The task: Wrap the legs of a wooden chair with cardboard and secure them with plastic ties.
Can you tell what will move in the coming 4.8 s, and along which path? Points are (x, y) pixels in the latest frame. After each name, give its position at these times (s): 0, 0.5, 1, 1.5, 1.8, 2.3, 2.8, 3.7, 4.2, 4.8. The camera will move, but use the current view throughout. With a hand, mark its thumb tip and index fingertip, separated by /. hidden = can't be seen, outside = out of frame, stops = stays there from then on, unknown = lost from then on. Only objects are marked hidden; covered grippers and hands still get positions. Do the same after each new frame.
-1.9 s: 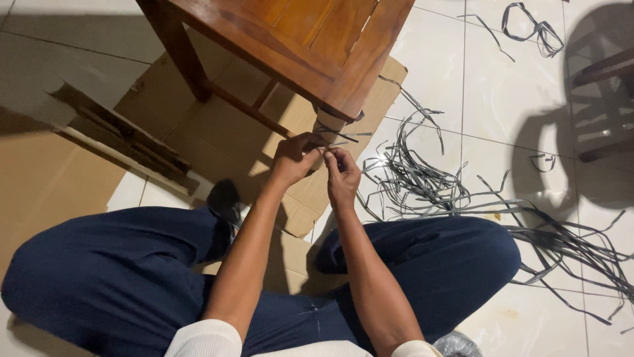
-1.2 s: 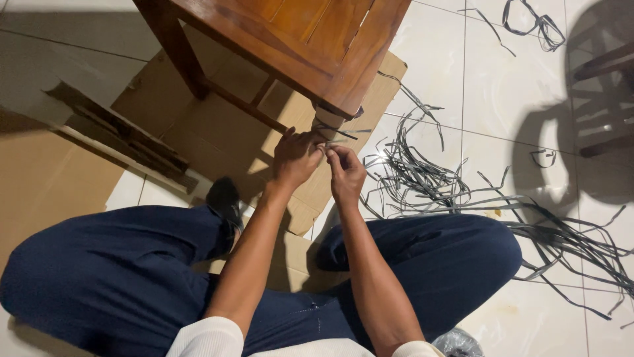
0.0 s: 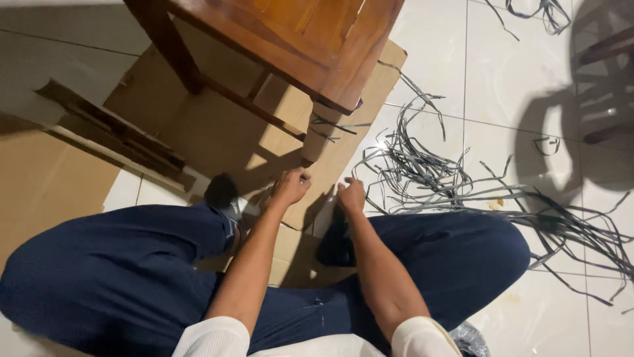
dark plastic tie: hidden (367, 166) (343, 160) (324, 169) (338, 163) (320, 150) (300, 135) (312, 169) (311, 166) (313, 162)
left hand: (310, 180)/(307, 176) (313, 183)/(311, 180) (322, 169)/(320, 170) (313, 161)/(317, 163) (285, 153)/(289, 147) (299, 136)/(300, 126) (296, 135)/(294, 141) (306, 162)/(307, 157) (314, 162)/(313, 165) (315, 163)/(314, 159)
right hand: (340, 183)/(346, 179) (362, 182)/(365, 169) (351, 163)/(352, 156) (315, 187)/(321, 189) (350, 164)/(349, 162) (335, 135)/(325, 122) (335, 141)/(336, 140) (315, 165)/(312, 168) (311, 171)/(308, 174) (316, 172)/(320, 164)

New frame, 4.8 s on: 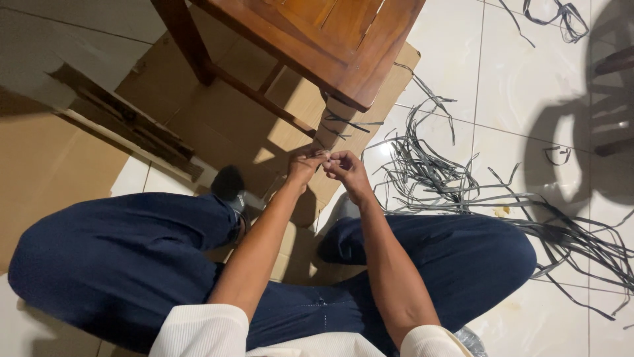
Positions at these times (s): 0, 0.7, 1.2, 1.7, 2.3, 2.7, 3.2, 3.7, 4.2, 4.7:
left hand: (327, 157)/(326, 153) (325, 159)/(322, 160) (325, 152)/(323, 152) (321, 151)/(324, 148) (325, 155)/(321, 158) (325, 155)/(315, 153) (318, 148)/(316, 141) (321, 154)/(320, 150) (324, 155)/(325, 154) (325, 147)/(323, 141)
right hand: (329, 165)/(332, 158) (337, 165)/(331, 151) (329, 155)/(331, 153) (331, 150)/(333, 149) (332, 155)/(330, 149) (333, 154)/(337, 149) (342, 145)/(346, 146) (344, 148)/(348, 147) (333, 153)/(331, 151) (329, 152)/(333, 147)

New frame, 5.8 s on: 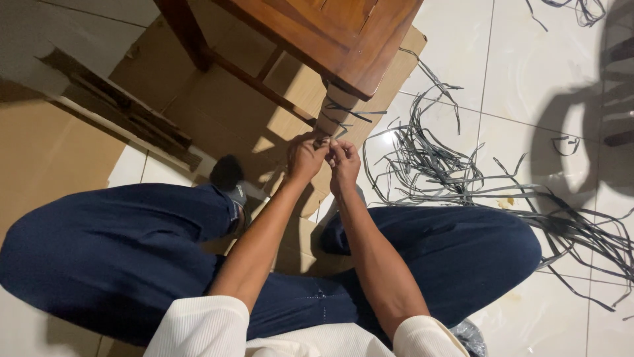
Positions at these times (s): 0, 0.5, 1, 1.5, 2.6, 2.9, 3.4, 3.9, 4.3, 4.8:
left hand: (329, 140)/(325, 140) (326, 141)/(326, 142) (321, 139)/(322, 146) (322, 137)/(323, 134) (325, 139)/(322, 136) (320, 133)/(317, 130) (324, 134)/(321, 135) (326, 135)/(324, 137) (324, 134)/(321, 139) (323, 136)/(324, 132)

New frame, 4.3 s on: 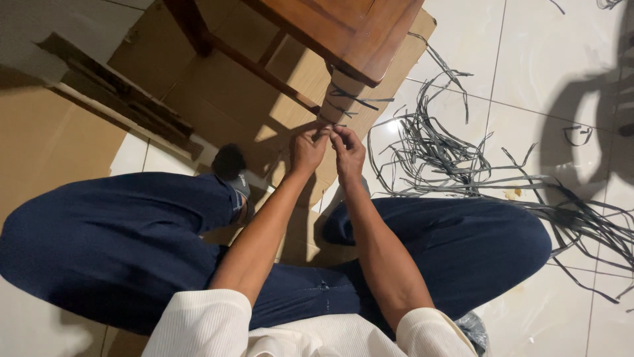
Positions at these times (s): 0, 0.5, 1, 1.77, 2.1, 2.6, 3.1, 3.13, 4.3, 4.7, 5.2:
dark plastic tie: hidden hidden hidden hidden hidden hidden (387, 160) (388, 159) (333, 142) (335, 146) (319, 134)
left hand: (328, 128)/(326, 133) (328, 131)/(329, 126) (330, 128)/(330, 124) (326, 125)/(326, 125) (322, 131)/(320, 136) (322, 159)/(321, 156) (324, 164)/(323, 161) (323, 164)/(323, 161) (330, 154)/(329, 158) (325, 150)/(324, 146) (318, 131)/(307, 115)
right hand: (333, 133)/(334, 128) (334, 131)/(336, 128) (335, 132)/(335, 128) (339, 135)/(340, 138) (326, 144)/(329, 145) (352, 151)/(359, 148) (368, 165)/(371, 164) (369, 165)/(372, 164) (338, 151)/(336, 144) (349, 136)/(348, 132) (347, 119)/(344, 112)

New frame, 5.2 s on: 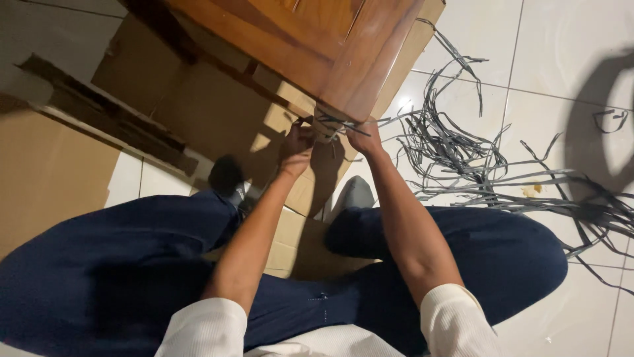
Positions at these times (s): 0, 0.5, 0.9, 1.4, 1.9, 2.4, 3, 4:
left hand: (318, 139)/(306, 121) (314, 139)/(310, 127) (316, 143)/(316, 140) (306, 137)/(303, 142) (308, 143)/(303, 141) (323, 142)/(320, 140) (323, 142)/(323, 142) (322, 146)/(325, 143)
right hand: (348, 125)/(346, 117) (349, 113)/(344, 103) (346, 114)/(346, 100) (349, 125)/(354, 110) (343, 138)/(342, 139) (332, 141)/(333, 146) (332, 143)/(331, 143) (335, 140)/(333, 139)

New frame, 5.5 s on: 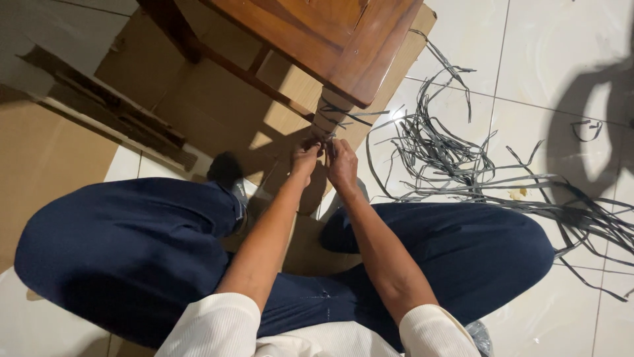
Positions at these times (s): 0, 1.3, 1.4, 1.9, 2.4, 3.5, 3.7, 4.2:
left hand: (319, 144)/(320, 142) (316, 146)/(319, 148) (318, 146)/(319, 147) (321, 144)/(317, 151) (316, 146)/(318, 147) (318, 150)/(317, 157) (319, 150)/(318, 150) (320, 146)/(315, 152)

